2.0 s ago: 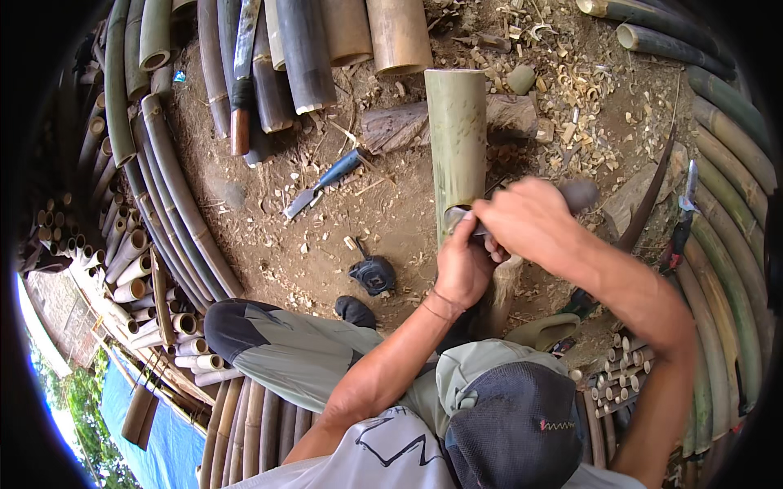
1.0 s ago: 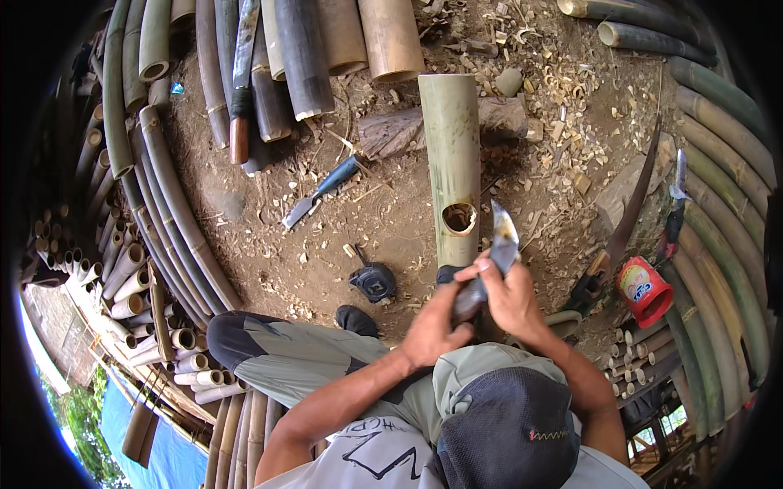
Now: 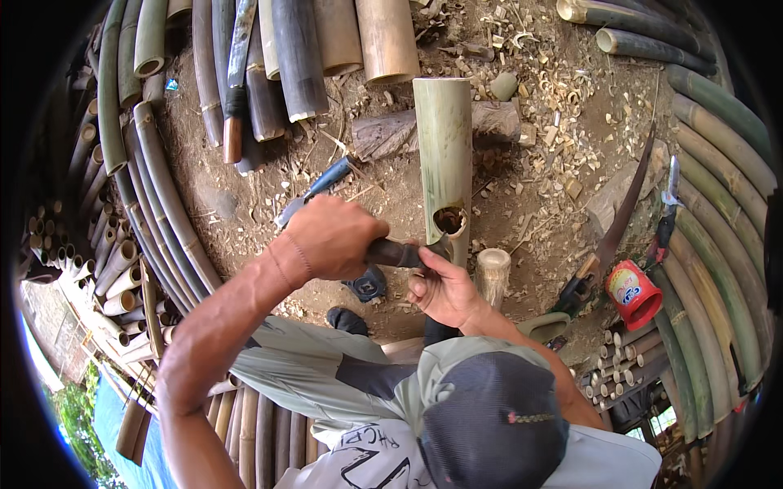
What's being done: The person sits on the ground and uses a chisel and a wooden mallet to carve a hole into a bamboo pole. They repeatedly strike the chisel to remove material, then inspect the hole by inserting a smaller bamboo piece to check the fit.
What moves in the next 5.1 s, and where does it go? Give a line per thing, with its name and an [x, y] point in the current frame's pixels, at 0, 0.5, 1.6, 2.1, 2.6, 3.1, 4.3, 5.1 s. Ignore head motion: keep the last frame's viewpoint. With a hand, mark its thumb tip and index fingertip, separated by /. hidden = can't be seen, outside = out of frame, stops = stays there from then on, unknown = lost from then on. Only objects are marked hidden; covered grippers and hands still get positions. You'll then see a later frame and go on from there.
curved carving knife with dark wooden handle: [399, 253] [462, 265] [412, 270] [454, 277] [403, 215] [453, 266] [524, 229] [472, 261]
left hand: [360, 254]/[364, 243] [459, 311]/[444, 275] [375, 288]/[378, 273] [451, 317]/[444, 289] [415, 229]/[402, 226] [449, 335]/[413, 302] [484, 232]/[510, 236] [476, 242]/[488, 255]
right hand: [428, 245]/[405, 242] [453, 253]/[448, 261] [431, 258]/[415, 261] [447, 267]/[442, 275] [456, 216]/[436, 210] [463, 257]/[440, 253] [516, 250]/[514, 238] [490, 285]/[487, 262]

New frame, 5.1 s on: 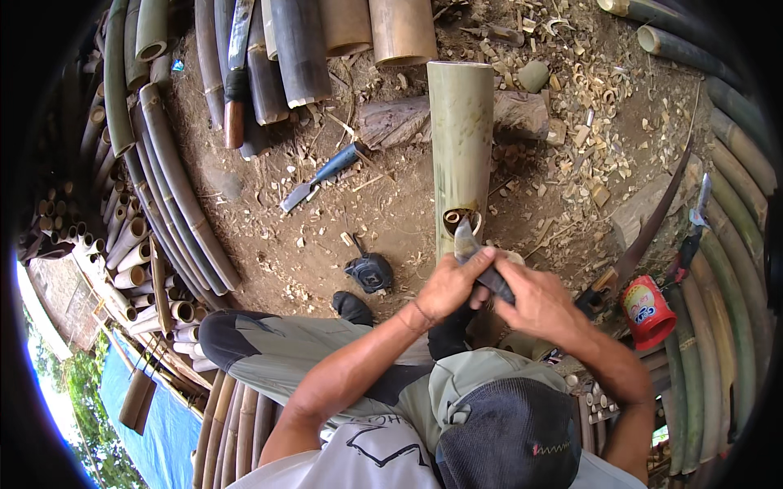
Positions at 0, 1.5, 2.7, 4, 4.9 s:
curved carving knife with dark wooden handle: [485, 267] [531, 231] [546, 243] [489, 313] [492, 296]
left hand: [491, 248]/[503, 261] [477, 221]/[499, 241] [467, 253]/[433, 206] [470, 249]/[460, 205] [481, 245]/[459, 202]
right hand: [500, 296]/[500, 269] [507, 252]/[507, 235] [520, 245]/[537, 219] [462, 322]/[469, 315] [476, 316]/[475, 307]

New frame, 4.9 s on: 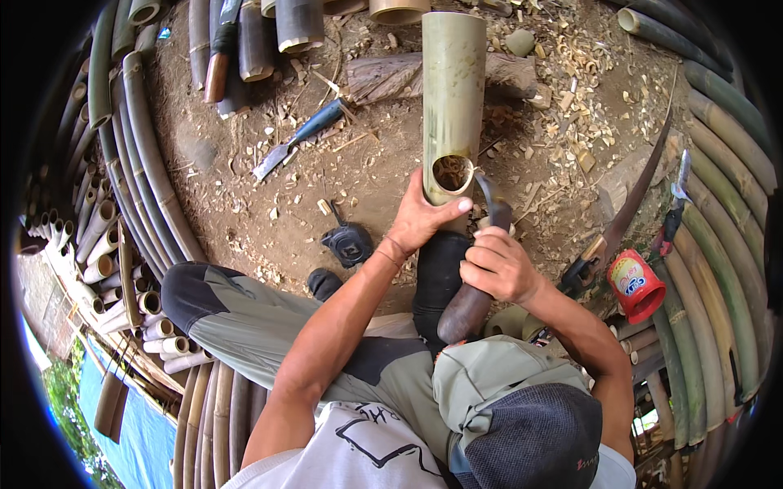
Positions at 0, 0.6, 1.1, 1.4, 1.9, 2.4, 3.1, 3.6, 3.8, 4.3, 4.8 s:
curved carving knife with dark wooden handle: [486, 257] [464, 249] [537, 170] [520, 142] [556, 156] [556, 179] stops
machete with orange-brown handle: [224, 34] [224, 34] [224, 34] [224, 34] [224, 34] [224, 34] [176, 81] [180, 92] stops
dark purple-brown bamboo pole: [256, 37] [256, 37] [256, 37] [256, 37] [256, 37] [256, 37] [256, 37] [256, 37] [256, 37] [210, 0] [149, 61]
blue-black bamboo pole: [300, 22] [300, 22] [300, 22] [300, 22] [300, 22] outside outside stops
left hand: [470, 202]/[442, 165] [457, 200]/[442, 169] [465, 195]/[433, 162] [468, 172]/[439, 172] [323, 49]/[262, 56] [324, 37]/[271, 21] [207, 118]/[197, 120] [250, 93]/[218, 84] [254, 78]/[213, 78] [210, 105]/[263, 71] [259, 213]/[261, 119]
right hand: [469, 280]/[467, 269] [452, 280]/[446, 272] [536, 160]/[542, 148] [502, 130]/[506, 127] [551, 168]/[557, 141] [528, 223]/[542, 191] [513, 289]/[525, 264] [519, 291]/[528, 271] [517, 298]/[527, 279] [512, 294]/[520, 278] [497, 278]/[508, 264]

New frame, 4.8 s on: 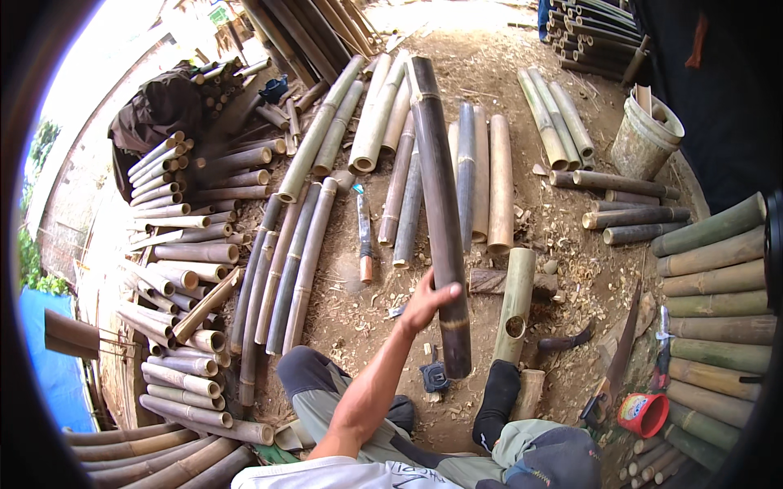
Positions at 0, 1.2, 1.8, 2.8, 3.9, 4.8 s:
curved carving knife with dark wooden handle: [568, 341] [568, 341] [568, 341] [578, 350] [497, 358] [543, 310]
dark purple-brown bamboo pole: [442, 214] [609, 263] [552, 214] [446, 226] stops
pale wooden mallet: [529, 395] [529, 395] [556, 374] [541, 337] stops
left hand: [460, 287]/[452, 265] [640, 285]/[633, 210] [564, 261]/[531, 222] [524, 369]/[522, 366] [504, 352]/[493, 367] [508, 322]/[521, 323]
right hand: [525, 438]/[534, 428] [508, 479]/[519, 473] [510, 464]/[522, 457] [568, 362]/[565, 343] [489, 371]/[497, 359] [527, 326]/[529, 329]

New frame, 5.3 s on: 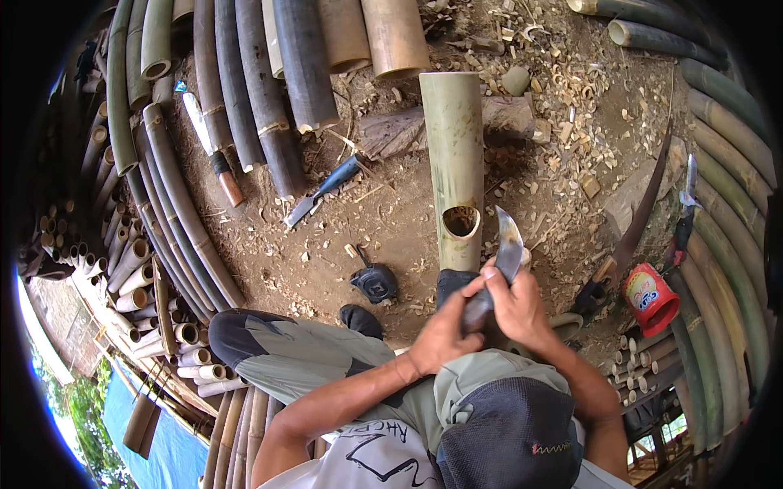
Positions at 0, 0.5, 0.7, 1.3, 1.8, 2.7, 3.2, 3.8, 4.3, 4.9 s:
curved carving knife with dark wooden handle: [493, 274] [426, 240] [466, 224] [432, 273] [472, 268] [430, 275] [478, 272] [431, 212] [418, 260] [515, 260]
left hand: [475, 335]/[475, 281] [386, 267]/[375, 249] [433, 237]/[417, 229] [391, 297]/[394, 277] [459, 317]/[451, 291] [384, 295]/[393, 274] [471, 322]/[463, 294] [424, 236]/[412, 227] [383, 273]/[382, 260] [511, 257]/[528, 245]
right hand: [487, 266]/[481, 273] [438, 223]/[414, 231] [478, 218]/[452, 212] [435, 267]/[424, 271] [464, 259]/[458, 272] [444, 265]/[425, 267] [469, 266]/[468, 273] [472, 219]/[449, 212] [437, 256]/[420, 260] [535, 278]/[529, 244]

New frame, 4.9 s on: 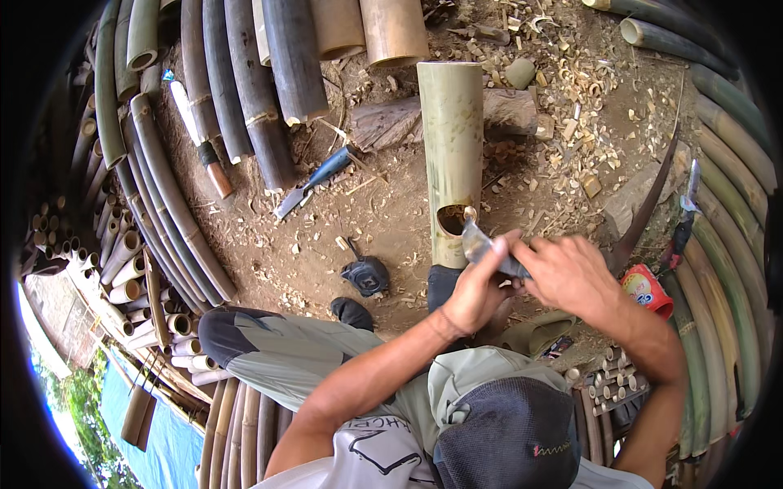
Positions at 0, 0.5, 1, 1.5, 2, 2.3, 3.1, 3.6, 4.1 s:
curved carving knife with dark wooden handle: [508, 260] [468, 264] [492, 239] [513, 213] [557, 231] stops
dark purple-brown bamboo pole: [254, 88] [254, 88] [254, 88] [254, 88] [244, 77] [238, 82] [181, 102] [202, 179] outside
left hand: [503, 258]/[522, 243] [469, 254]/[471, 283] [494, 231]/[500, 255] [428, 228]/[446, 239] [269, 188]/[279, 162] [294, 191]/[282, 141] [157, 258]/[135, 158] unknown
right hand: [528, 278]/[522, 243] [473, 287]/[471, 274] [507, 261]/[500, 235] [507, 235]/[504, 222] [552, 249]/[566, 230] [531, 285]/[547, 267] [493, 306]/[508, 288] [480, 315]/[495, 294] [465, 353]/[473, 327]

